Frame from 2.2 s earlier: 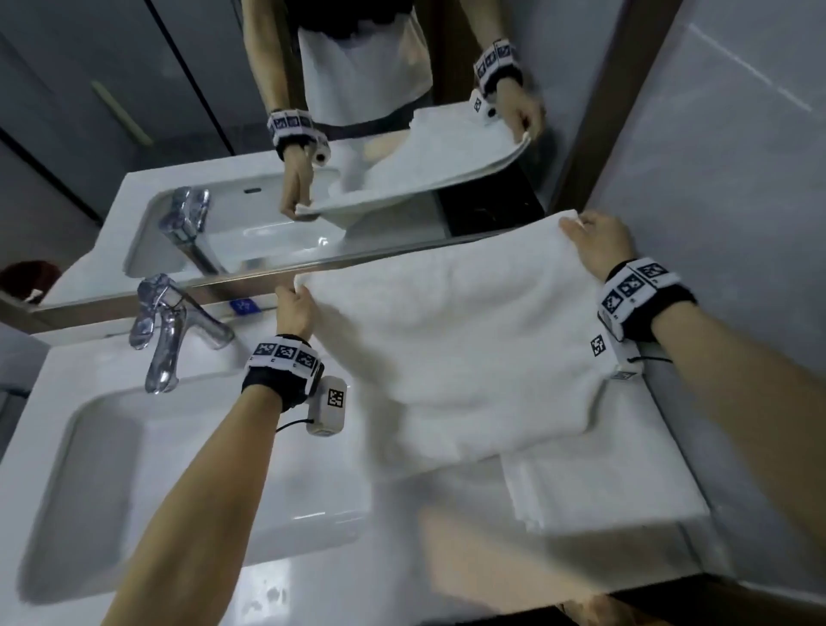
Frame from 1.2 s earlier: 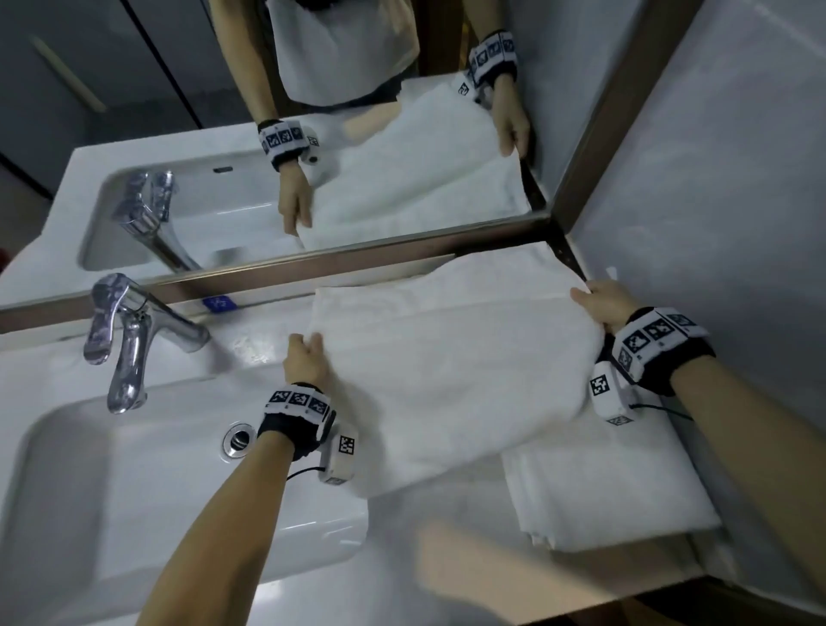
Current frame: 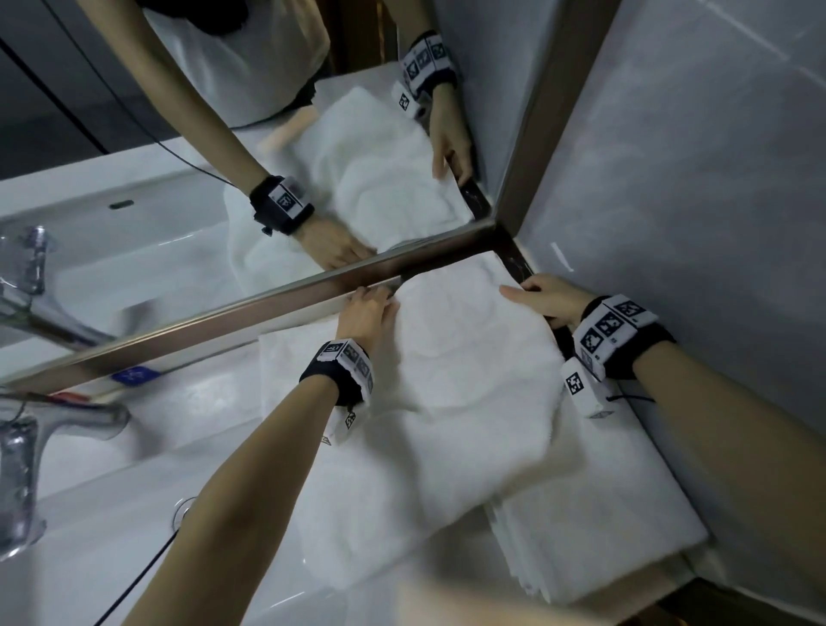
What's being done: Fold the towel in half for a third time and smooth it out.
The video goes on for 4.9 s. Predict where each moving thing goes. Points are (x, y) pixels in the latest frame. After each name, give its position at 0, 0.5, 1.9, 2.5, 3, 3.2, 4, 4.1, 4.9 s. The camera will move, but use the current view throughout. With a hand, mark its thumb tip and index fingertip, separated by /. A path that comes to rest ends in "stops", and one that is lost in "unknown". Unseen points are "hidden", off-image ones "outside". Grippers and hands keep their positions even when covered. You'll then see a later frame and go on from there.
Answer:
white towel with red logo: (426, 407) (418, 400) (394, 410) (429, 416) (425, 412) (423, 401) (398, 366) (392, 356) (399, 342)
left hand: (394, 301)/(392, 291) (359, 335)/(351, 309) (315, 543)/(310, 540) (323, 567)/(311, 572) (302, 544)/(278, 540) (258, 539)/(252, 521) (216, 435)/(230, 452) (214, 408)/(225, 435) (276, 359)/(261, 365)
right hand: (499, 291)/(515, 304) (525, 307)/(522, 311) (510, 378)/(506, 365) (591, 424)/(606, 400) (585, 435)/(614, 398) (613, 396)/(595, 382) (543, 281)/(539, 267) (526, 264)/(528, 251) (470, 277)/(491, 279)

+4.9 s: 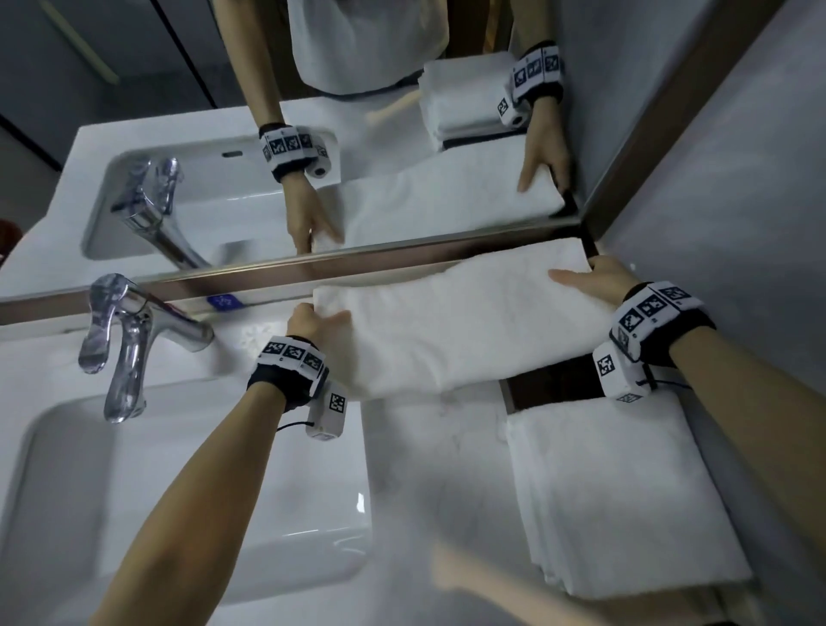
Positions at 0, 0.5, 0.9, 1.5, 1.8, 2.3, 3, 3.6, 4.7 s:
white towel with red logo: (458, 323) (450, 253) (475, 332) (468, 329) (465, 322) (462, 322) (467, 323) (459, 314) (473, 315)
left hand: (346, 313)/(331, 316) (297, 284)/(285, 269) (285, 394)/(321, 388) (360, 332)/(342, 338) (347, 344)/(315, 341) (351, 360)/(342, 378) (348, 366)/(342, 372) (459, 342)/(438, 290) (468, 361)/(451, 288)
right hand: (546, 271)/(564, 278) (589, 229)/(594, 209) (642, 293)/(616, 291) (560, 305)/(590, 300) (587, 288)/(600, 277) (573, 312)/(590, 328) (595, 315)/(588, 313) (475, 324)/(462, 284) (564, 307)/(568, 307)

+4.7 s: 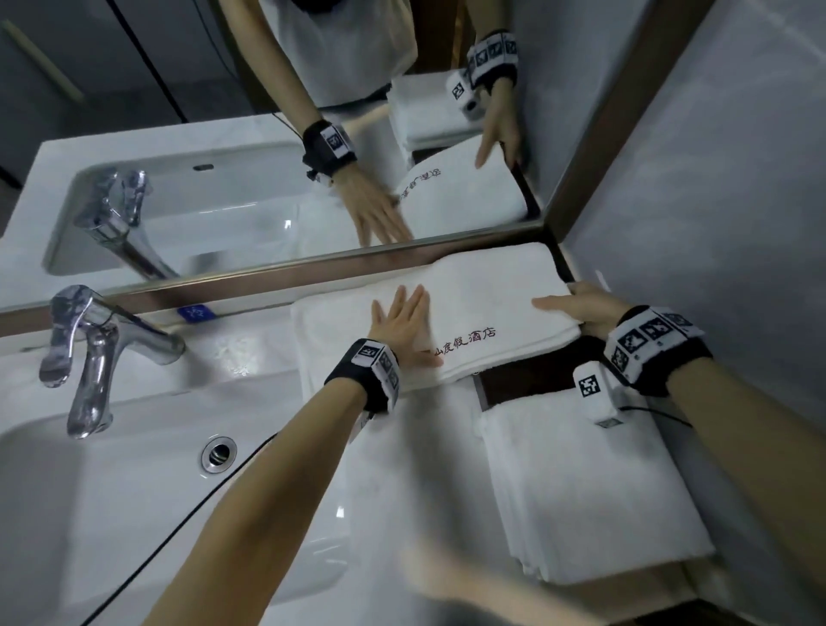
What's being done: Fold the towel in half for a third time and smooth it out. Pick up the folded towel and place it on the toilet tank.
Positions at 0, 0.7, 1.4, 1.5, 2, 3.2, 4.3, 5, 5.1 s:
white towel with red logo: (445, 316) (448, 313) (383, 331) (380, 332) (384, 346) (385, 564) (547, 512) (488, 545) (487, 546)
left hand: (442, 362)/(423, 292) (456, 364)/(441, 291) (305, 356)/(327, 369) (296, 349)/(331, 368) (348, 375)/(325, 378) (308, 576)/(311, 542) (482, 517)/(466, 512) (410, 571)/(401, 580) (411, 571)/(403, 585)
right hand: (531, 305)/(535, 305) (495, 267)/(485, 257) (309, 371)/(328, 318) (313, 371)/(325, 330) (373, 382)/(375, 339) (435, 550)/(445, 514) (622, 499)/(632, 450) (561, 503)/(551, 445) (554, 499)/(542, 444)

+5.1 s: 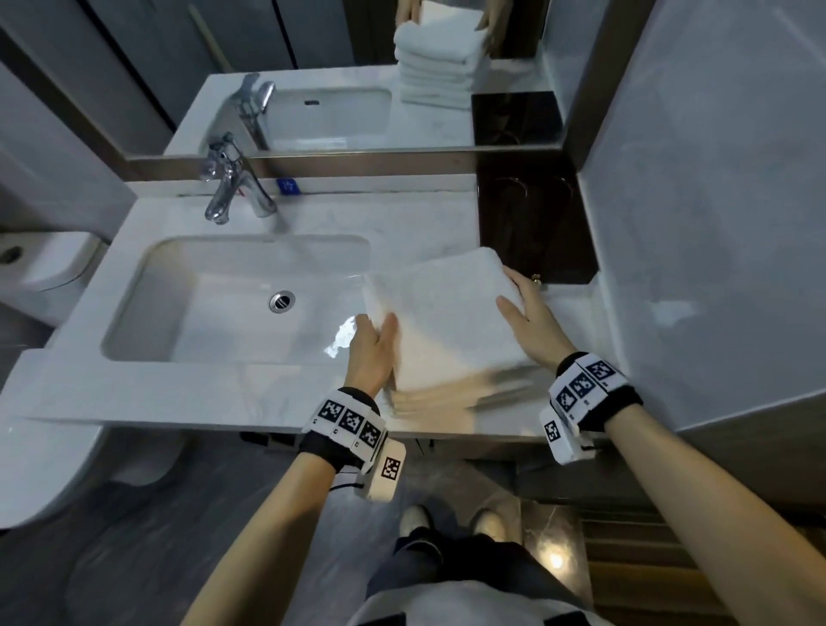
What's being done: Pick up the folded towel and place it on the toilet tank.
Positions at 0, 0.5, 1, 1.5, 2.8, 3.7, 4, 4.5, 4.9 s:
white towel with red logo: (445, 318) (446, 329) (446, 331) (444, 347) (180, 481) outside outside outside outside
stack of folded white towels: (458, 394) (458, 394) (458, 394) (462, 422) (205, 586) outside outside outside outside
left hand: (389, 312)/(383, 327) (389, 328)/(369, 285) (444, 324)/(425, 285) (397, 346)/(382, 349) (116, 533)/(149, 534) outside outside outside outside
right hand: (500, 297)/(504, 268) (496, 311)/(506, 262) (462, 313)/(462, 278) (487, 316)/(490, 337) (243, 458)/(250, 459) outside outside outside outside

